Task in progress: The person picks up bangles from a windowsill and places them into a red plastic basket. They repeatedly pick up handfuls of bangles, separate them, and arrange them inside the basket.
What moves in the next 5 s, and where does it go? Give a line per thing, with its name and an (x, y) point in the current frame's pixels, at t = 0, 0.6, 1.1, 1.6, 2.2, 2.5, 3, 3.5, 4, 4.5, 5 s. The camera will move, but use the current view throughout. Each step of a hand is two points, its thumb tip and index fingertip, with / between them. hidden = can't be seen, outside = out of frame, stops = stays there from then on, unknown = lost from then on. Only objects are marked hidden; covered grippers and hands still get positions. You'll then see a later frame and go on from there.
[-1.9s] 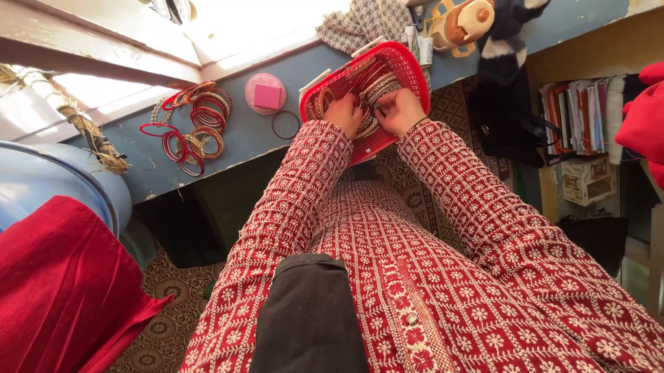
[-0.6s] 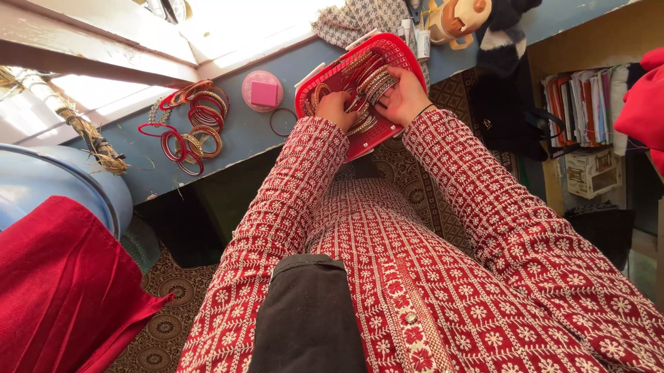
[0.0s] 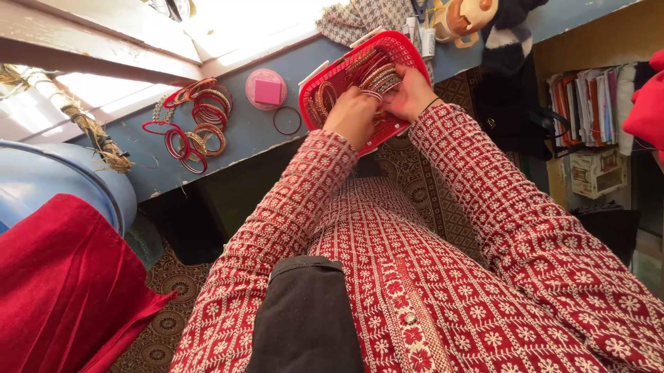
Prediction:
bunch of silver beaded bangles: (382, 81) (379, 85) (373, 93) (367, 95) (373, 96) (366, 100) (362, 99) (372, 85) stops
left hand: (366, 113)/(372, 114) (389, 120)/(402, 96) (401, 119)/(402, 97) (391, 122)/(394, 97) (395, 121)/(395, 108) (401, 121)/(392, 101) (404, 118)/(382, 102) (400, 116)/(380, 105) (387, 122)/(380, 112) (381, 106)/(378, 109) (387, 131)/(388, 119)
right hand: (394, 67)/(380, 70) (388, 64)/(380, 73) (378, 70)/(378, 73) (379, 70)/(372, 80) (393, 102)/(396, 87) (369, 87)/(377, 84) (356, 82)/(365, 81) (374, 55)/(377, 58) (375, 51)/(372, 55) stops

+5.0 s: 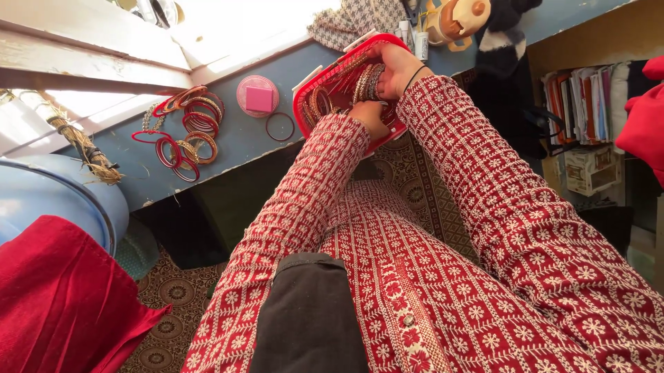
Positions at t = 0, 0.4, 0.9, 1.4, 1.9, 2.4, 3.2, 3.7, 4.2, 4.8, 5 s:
bunch of silver beaded bangles: (368, 83) (369, 84) (369, 85) (377, 85) (382, 91) (373, 88) (378, 91) (373, 88) (372, 82) stops
left hand: (385, 133)/(385, 120) (386, 120)/(385, 109) (345, 106)/(324, 84) (357, 97)/(337, 73) (351, 89)/(338, 87) (338, 112)/(334, 94) (353, 121)/(359, 102) (347, 103)/(344, 86) (348, 101)/(333, 79) (351, 93)/(341, 78) (343, 84)/(341, 77)
right hand: (372, 52)/(367, 58) (373, 55)/(370, 56) (379, 68)/(373, 68) (394, 76)/(387, 69) (402, 99)/(405, 90) (397, 103)/(384, 98) (405, 95)/(400, 88) (385, 98)/(380, 94) (378, 97)/(372, 78) (382, 78)/(373, 68) (380, 74)/(378, 72)

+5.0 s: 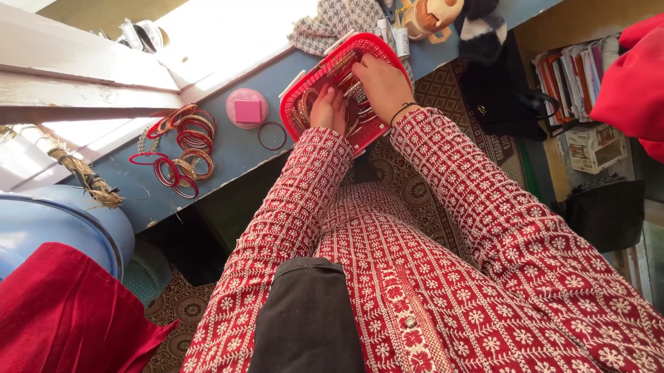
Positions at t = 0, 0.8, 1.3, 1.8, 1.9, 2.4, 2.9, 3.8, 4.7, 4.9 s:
red plastic basket: (345, 93) (345, 93) (349, 105) (346, 109) (346, 108) (348, 110) (347, 111) (350, 110) (350, 116) (349, 117)
bunch of silver beaded bangles: (354, 88) (355, 93) (364, 110) stops
bunch of gold and brown bangles: (307, 106) (307, 108) (314, 116) (311, 120) (310, 119) (315, 117) (326, 116) (341, 113) (326, 121) (326, 119)
left hand: (330, 90)/(328, 84) (329, 95)/(324, 90) (326, 147)/(316, 111) (328, 134)/(306, 119) (328, 125)/(296, 126) (323, 119)/(294, 124) (323, 128)/(310, 112) (333, 123)/(339, 104) (297, 111)/(314, 118) (293, 108)/(311, 116)
right hand: (363, 78)/(361, 76) (368, 96)/(362, 89) (356, 124)/(350, 127) (331, 134)/(333, 133) (327, 126)/(332, 127) (329, 129)/(328, 127) (328, 128)/(327, 124) (322, 130)/(319, 127) (340, 124)/(338, 125) (350, 133)/(344, 128)

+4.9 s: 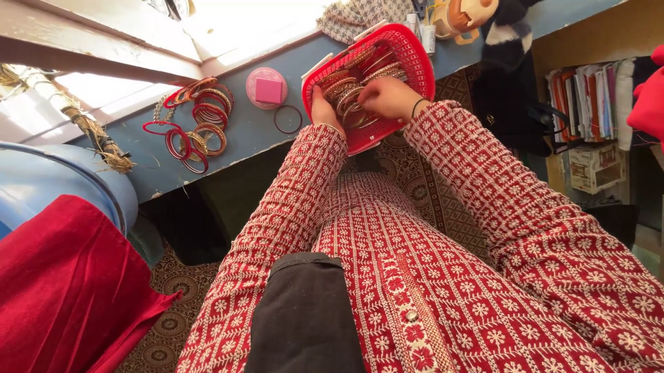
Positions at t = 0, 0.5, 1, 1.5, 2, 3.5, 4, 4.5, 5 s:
red plastic basket: (368, 88) (374, 83) (375, 81) (377, 79) (383, 82) stops
bunch of gold and brown bangles: (343, 91) (349, 88) (348, 79) (348, 79) (348, 79) (348, 84) (346, 82) (356, 85) (370, 90)
thin gold bangles: hidden hidden hidden (337, 108) (381, 83) (406, 74) (401, 71) (384, 94) (373, 101)
left hand: (312, 75)/(327, 89) (329, 102)/(337, 91) (314, 111)/(313, 117) (323, 109)/(319, 116) (369, 121)/(376, 111) (375, 117)/(383, 95) (370, 113)/(380, 91) (357, 113)/(345, 95) (358, 104)/(353, 89)
right hand: (364, 108)/(359, 104) (372, 117)/(372, 118) (334, 116)/(335, 118) (341, 112)/(338, 113) (398, 85)/(391, 81) (419, 79)/(416, 75) (412, 77)/(407, 73) (400, 94)/(395, 90) (380, 119)/(380, 113)

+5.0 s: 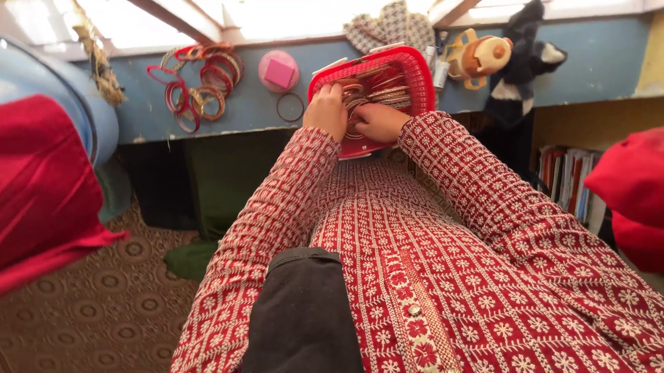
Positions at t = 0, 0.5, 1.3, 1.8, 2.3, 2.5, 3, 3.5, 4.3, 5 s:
bunch of gold and brown bangles: (351, 93) (349, 105) (335, 101) (325, 99) (330, 89) (322, 85) hidden hidden (305, 103) (329, 105)
bunch of red and gold bangles: (220, 73) (220, 73) (220, 73) (220, 73) (220, 73) (220, 73) (220, 73) (196, 76) (248, 68) (355, 130)
left hand: (340, 107)/(338, 92) (337, 117)/(341, 111) (338, 114)/(334, 112) (333, 114)/(332, 114) (336, 88)/(354, 100) (332, 85)/(351, 97) (306, 88)/(324, 94) (282, 104)/(296, 103) (314, 108)/(326, 108) (331, 105)/(340, 114)
right hand: (358, 127)/(360, 124) (369, 112)/(368, 112) (352, 97)/(347, 94) (362, 98)/(356, 83) (357, 95)/(357, 80) (346, 103)/(352, 81) (250, 89)/(206, 74) (210, 76)/(200, 74) (254, 86)/(265, 75) (367, 151)/(363, 147)

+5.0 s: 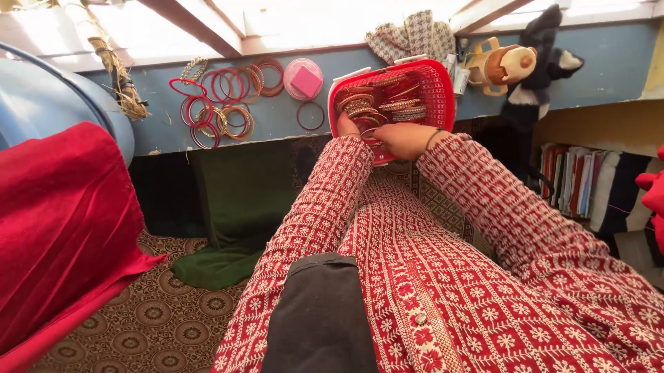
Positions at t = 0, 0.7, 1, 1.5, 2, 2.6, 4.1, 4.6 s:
red plastic basket: (392, 110) (392, 110) (392, 110) (392, 110) (392, 110) (392, 110) (380, 112) (379, 117)
bunch of red and gold bangles: (371, 130) (361, 124) (356, 121) (359, 123) (362, 124) (358, 125) (349, 130) (348, 136)
left hand: (343, 104)/(351, 112) (360, 111)/(359, 121) (364, 120)/(355, 121) (351, 130)/(351, 126) (346, 123)/(342, 125) (343, 122)/(342, 123) (327, 117)/(307, 111) (330, 130)/(314, 112)
right hand: (386, 151)/(380, 147) (363, 140)/(362, 138) (355, 138)/(356, 134) (362, 139)/(357, 127) (379, 122)/(376, 114) (369, 127)/(367, 121) (365, 128)/(365, 122) (355, 119)/(358, 116)

